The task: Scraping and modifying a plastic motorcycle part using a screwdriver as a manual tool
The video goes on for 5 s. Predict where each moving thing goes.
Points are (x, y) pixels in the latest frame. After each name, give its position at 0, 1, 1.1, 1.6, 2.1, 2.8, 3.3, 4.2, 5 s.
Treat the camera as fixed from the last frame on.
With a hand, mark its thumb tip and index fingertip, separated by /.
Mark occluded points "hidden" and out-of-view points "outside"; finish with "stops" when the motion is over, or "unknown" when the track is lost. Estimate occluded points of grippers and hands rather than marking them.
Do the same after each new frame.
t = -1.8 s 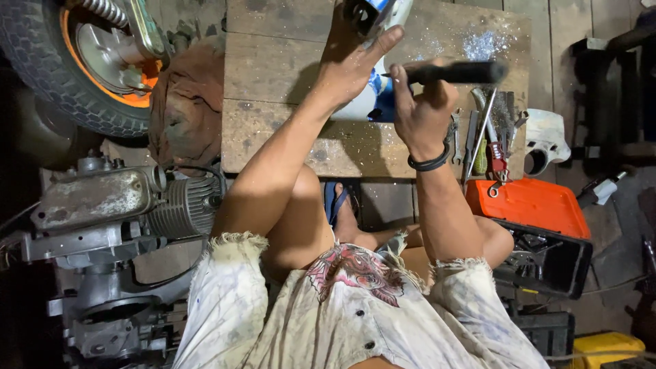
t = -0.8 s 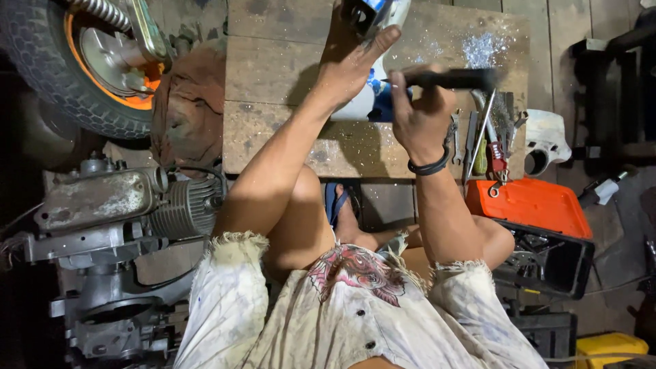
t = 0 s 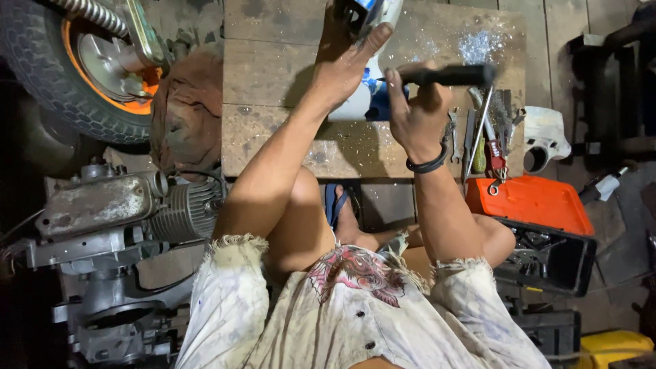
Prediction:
black-handled screwdriver: (436, 76) (427, 77) (437, 84) (429, 80) (432, 84) (433, 83) (421, 81) (423, 75) (425, 81)
left hand: (385, 32)/outside (382, 28)/outside (381, 31)/outside (385, 27)/(381, 19) (376, 27)/(374, 21) (374, 26)/(373, 23) (374, 28)/(371, 26) (378, 28)/(361, 3) (378, 25)/(370, 9)
right hand: (389, 71)/(398, 68) (379, 74)/(393, 81) (389, 71)/(396, 75) (382, 76)/(392, 81) (387, 77)/(393, 83) (385, 74)/(394, 82) (376, 79)/(387, 86) (380, 77)/(388, 85) (377, 79)/(381, 84)

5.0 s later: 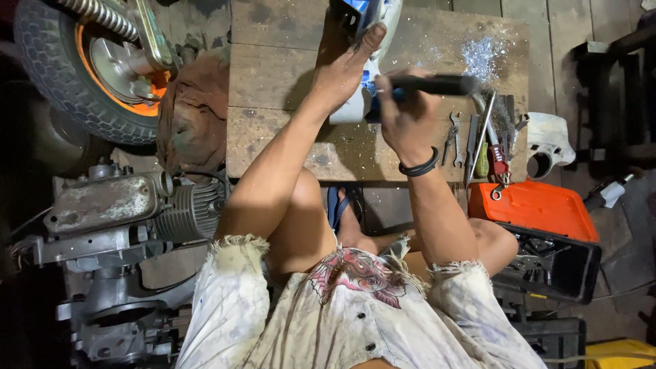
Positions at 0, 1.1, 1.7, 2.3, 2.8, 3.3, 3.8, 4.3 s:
black-handled screwdriver: (425, 84) (421, 83) (443, 115) (432, 120) (435, 116) (439, 114) (439, 113) (431, 118)
left hand: (378, 29)/(371, 15) (374, 31)/(373, 31) (382, 38)/(385, 40) (380, 41)/(386, 40) (382, 41)/(383, 39) (387, 48)/(385, 42) (385, 41)/(383, 40) (387, 41)/(378, 28)
right hand: (378, 82)/(382, 87) (374, 80)/(383, 88) (394, 97)/(402, 99) (392, 94)/(396, 108) (394, 94)/(404, 106) (396, 92)/(403, 104) (397, 91)/(401, 101) (388, 93)/(398, 103)

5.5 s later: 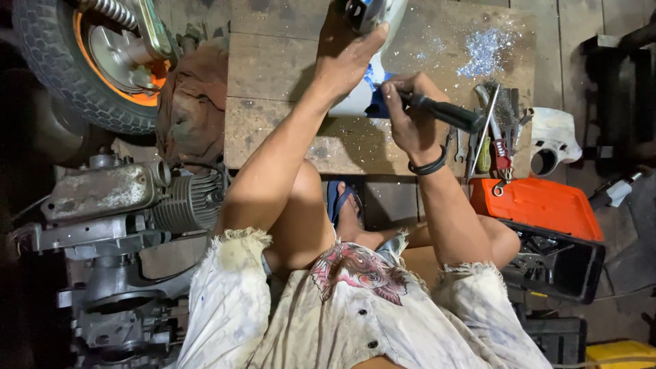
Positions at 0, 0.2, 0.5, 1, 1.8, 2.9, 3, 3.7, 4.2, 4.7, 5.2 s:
black-handled screwdriver: (430, 106) (434, 107) (427, 107) (433, 103) (427, 109) (424, 111) (417, 111) (428, 115) (434, 104) (424, 101) (417, 101)
left hand: (382, 27)/(380, 27) (382, 25)/(377, 32) (379, 18)/(366, 11) (377, 25)/(376, 25) (386, 27)/(381, 9) (372, 24)/(375, 31) (381, 31)/(379, 31) (381, 29)/(378, 21) (386, 28)/(375, 13) (379, 23)/(382, 20) (375, 17)/(378, 29)
right hand: (388, 83)/(391, 89) (389, 87)/(395, 98) (382, 84)/(387, 91) (390, 83)/(392, 88) (389, 80)/(393, 88) (380, 86)/(385, 94) (383, 84)/(386, 90) (386, 90)/(391, 101) (391, 83)/(395, 92) (381, 77)/(387, 89) (378, 72)/(385, 85)

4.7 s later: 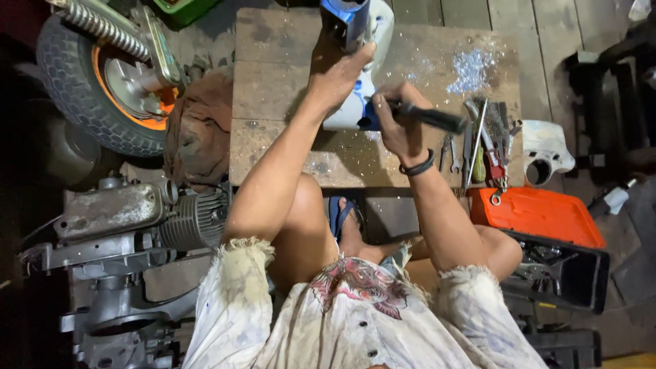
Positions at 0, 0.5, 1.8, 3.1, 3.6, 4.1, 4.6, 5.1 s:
blue and white plastic motorcycle part: (367, 72) (367, 70) (373, 77) (381, 83) (379, 86) (379, 88) (376, 76) (391, 73)
black-handled screwdriver: (418, 113) (411, 112) (410, 107) (413, 114) (424, 113) (422, 118) (441, 125) (466, 103)
left hand: (373, 46)/(376, 44) (369, 40)/(373, 52) (378, 45)/(382, 54) (388, 49)/(381, 37) (383, 49)/(372, 32) (388, 51)/(376, 31) (389, 52)/(368, 18) (386, 52)/(376, 19)
right hand: (377, 93)/(384, 103) (374, 88)/(381, 99) (378, 86)/(385, 94) (383, 92)/(389, 96) (386, 94)/(393, 101) (386, 93)/(392, 94) (406, 96)/(417, 92) (449, 48)/(450, 50)

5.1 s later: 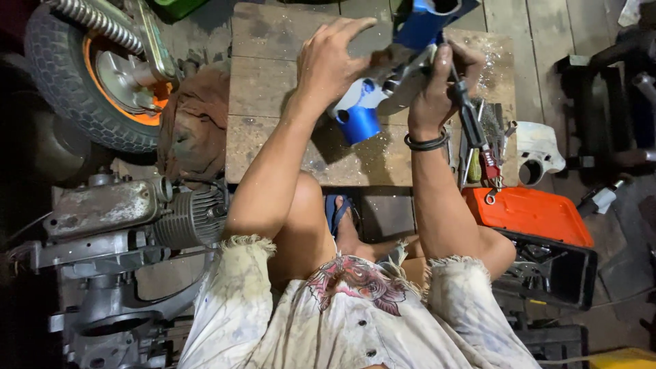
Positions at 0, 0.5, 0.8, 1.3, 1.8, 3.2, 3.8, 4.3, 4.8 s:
blue and white plastic motorcycle part: (390, 74) (413, 77) (416, 89) (404, 86) (370, 72) stops
black-handled screwdriver: (463, 105) (479, 116) (488, 132) (484, 141) (394, 128) (408, 97) (408, 102) (409, 106) (407, 113)
left hand: (384, 53)/(375, 20) (392, 63)/(369, 84) (402, 65)/(370, 83) (388, 53)/(360, 68) (353, 53)/(331, 68) (348, 55)/(335, 74) stops
right hand: (447, 50)/(448, 52) (476, 63)/(474, 62) (478, 82)/(475, 87) (474, 107)/(474, 108) (368, 102)/(371, 96) (379, 74)/(387, 89) (378, 80)/(388, 101) (375, 88)/(382, 103) (372, 93)/(382, 109)

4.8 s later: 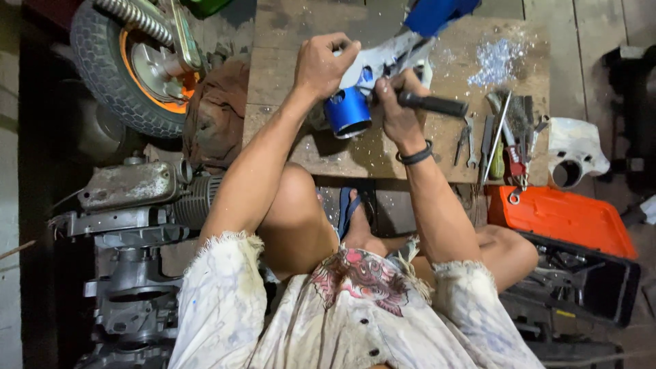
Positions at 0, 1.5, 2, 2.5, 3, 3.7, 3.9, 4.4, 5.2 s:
black-handled screwdriver: (416, 100) (410, 122) (389, 120) (386, 117) (386, 120) (385, 118) (385, 118) (391, 111) (384, 112)
left hand: (358, 43)/(350, 59) (358, 48)/(353, 63) (367, 56)/(352, 74) (365, 56)/(352, 74) (365, 56)/(353, 73) (363, 51)/(353, 70) (365, 54)/(356, 70) (364, 52)/(352, 72) (362, 51)/(351, 68)
right hand: (380, 79)/(391, 96) (408, 119)/(411, 91) (391, 117)/(370, 92) (388, 117)/(370, 92) (389, 121)/(372, 94) (388, 117)/(373, 87) (389, 119)/(373, 88) (393, 112)/(374, 86) (380, 107)/(371, 86)

